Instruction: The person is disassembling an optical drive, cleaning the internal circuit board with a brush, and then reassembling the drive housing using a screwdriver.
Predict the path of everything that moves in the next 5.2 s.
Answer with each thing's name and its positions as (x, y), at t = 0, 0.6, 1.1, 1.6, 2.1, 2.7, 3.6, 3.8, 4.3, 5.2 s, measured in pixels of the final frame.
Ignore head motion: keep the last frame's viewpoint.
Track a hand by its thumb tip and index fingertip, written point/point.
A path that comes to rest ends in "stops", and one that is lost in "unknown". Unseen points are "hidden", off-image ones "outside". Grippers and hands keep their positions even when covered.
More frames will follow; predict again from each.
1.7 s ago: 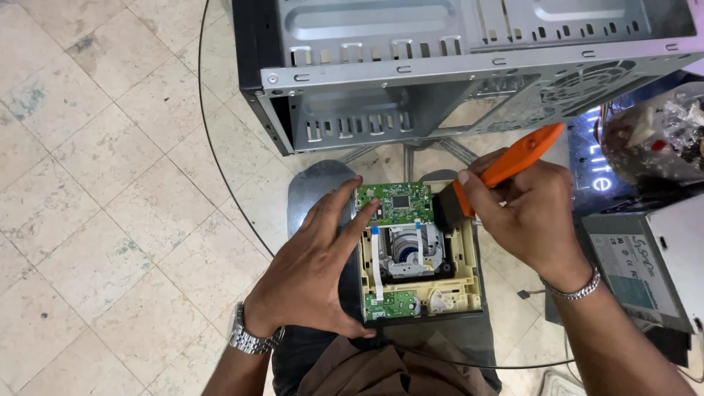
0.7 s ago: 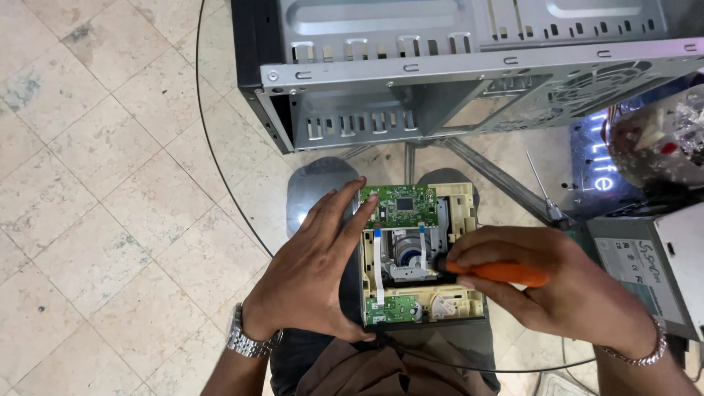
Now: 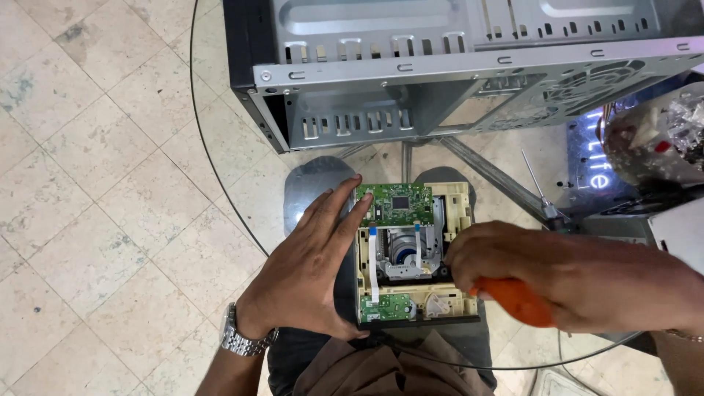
orange-handled brush: (504, 293) (491, 249) (499, 214) (489, 229) (486, 231) (557, 214) (533, 305) (536, 297) (526, 298) (526, 293)
left hand: (379, 346)/(369, 198) (377, 343)/(367, 200) (375, 346)/(368, 202) (374, 347)/(365, 202) (376, 346)/(367, 201) (375, 346)/(369, 200) (422, 309)/(398, 178) (442, 258)/(435, 181) (524, 210)/(528, 213) (526, 171)/(523, 172)
right hand: (498, 286)/(454, 299) (501, 257)/(466, 266) (486, 228)/(469, 222) (478, 239)/(468, 255) (475, 241)/(463, 256) (521, 230)/(514, 226) (545, 318)/(540, 298) (555, 310)/(549, 284) (556, 304)/(553, 286) (479, 286)/(473, 272)

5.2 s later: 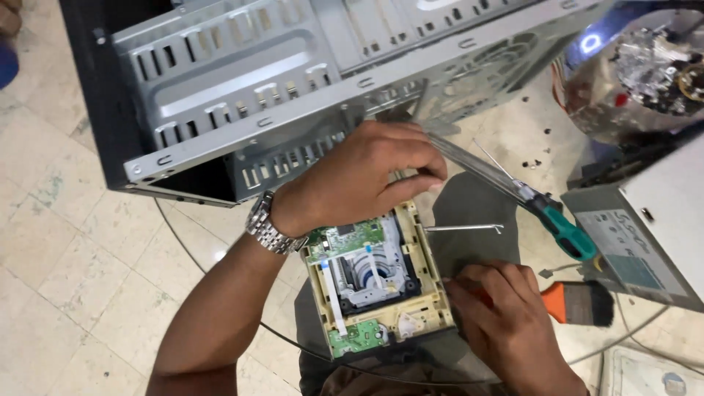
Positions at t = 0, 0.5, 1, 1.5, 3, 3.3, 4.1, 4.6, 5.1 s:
optical drive body: (376, 280) (376, 280) (376, 280) (376, 280) (376, 280) (376, 280) (365, 292) (373, 273) (355, 279)
thin metal rod: (464, 228) (464, 228) (464, 228) (464, 228) (464, 228) (464, 228) (464, 228) (480, 231) (481, 222)
left hand: (444, 182)/(446, 182) (422, 190)/(431, 185) (401, 173)/(406, 198) (413, 178)/(391, 196) (444, 206)/(437, 192) (398, 348)/(381, 241) (316, 355)/(300, 264) (419, 354)/(331, 260) (340, 372)/(342, 232)
right hand: (455, 298)/(445, 284) (477, 237)/(481, 222) (481, 218)/(480, 208) (471, 216)/(472, 206) (494, 215)/(494, 210) (504, 224)/(502, 222) (405, 383)/(411, 366) (451, 299)/(453, 271) (476, 284)/(479, 264)

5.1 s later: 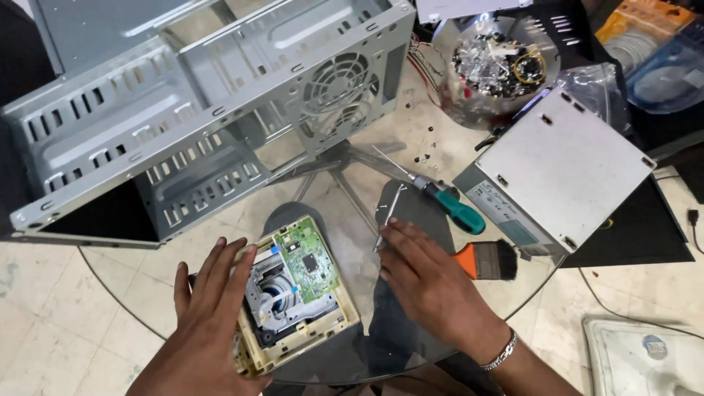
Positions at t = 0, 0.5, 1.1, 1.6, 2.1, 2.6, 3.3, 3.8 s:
optical drive body: (290, 295) (303, 298) (305, 279) (313, 285) (311, 294) (285, 298) stops
metal drive cover with yellow label: (468, 8) (468, 8) (468, 8) outside outside (378, 299) (348, 295) (354, 286)
left hand: (282, 388)/(254, 248) (268, 295)/(277, 241) (284, 295)/(239, 225) (285, 276)/(246, 219) (272, 286)/(243, 227) (242, 358)/(256, 283) (331, 351)/(302, 301) (171, 352)/(157, 323)
right hand: (382, 271)/(380, 252) (411, 293)/(405, 284) outside outside outside/(670, 12) (496, 277)/(483, 272) (458, 295)/(472, 231) (414, 274)/(412, 222)

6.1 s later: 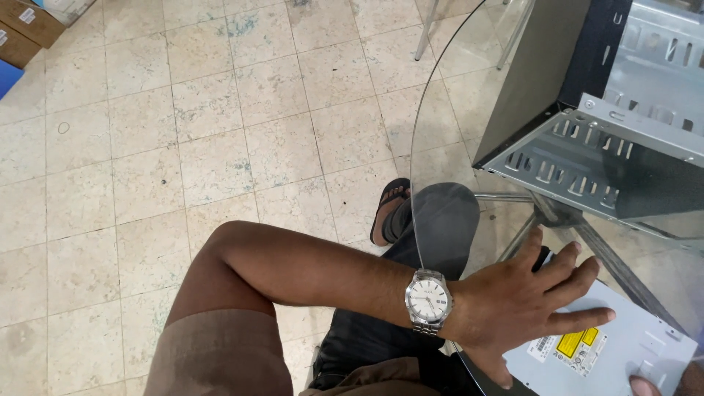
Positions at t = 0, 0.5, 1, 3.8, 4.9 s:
metal drive cover with yellow label: (594, 341) (597, 342) (590, 358) (577, 338) (578, 351)
left hand: (502, 394)/(612, 311) outside/(614, 313) (463, 382)/(602, 283) (479, 395)/(608, 355) unknown

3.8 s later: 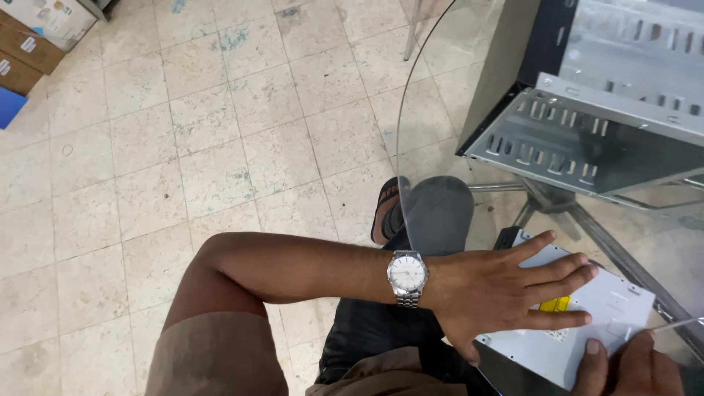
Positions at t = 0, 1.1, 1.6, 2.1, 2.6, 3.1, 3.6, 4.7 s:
small silver screw: hidden hidden (664, 308) (664, 308) (664, 308) (664, 308) hidden outside
right hand: (594, 343)/(643, 335) outside outside outside outside outside outside outside

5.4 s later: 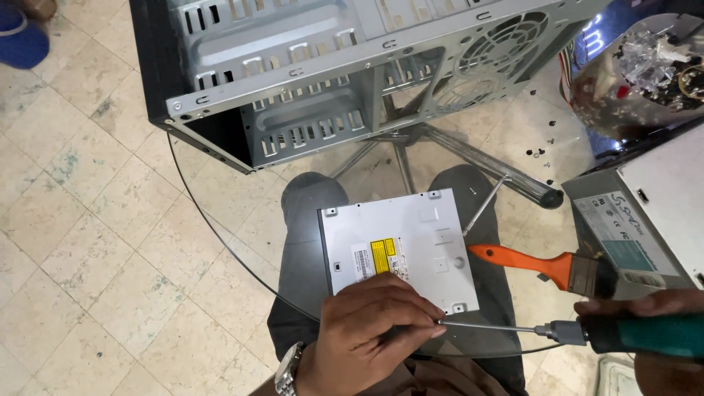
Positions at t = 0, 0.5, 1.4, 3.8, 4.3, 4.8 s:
green-handled screwdriver: (594, 332) (595, 354) (566, 355) (626, 348) (613, 347) (594, 346)
left hand: (445, 329)/(430, 322) (458, 324)/(448, 320) (457, 305)/(455, 291) (417, 328)/(463, 265) (422, 348)/(471, 266) (423, 337)/(472, 265)
right hand: (660, 298)/(637, 286) (616, 330)/(568, 315) (573, 387)/(544, 328) (682, 337)/(646, 330) unknown

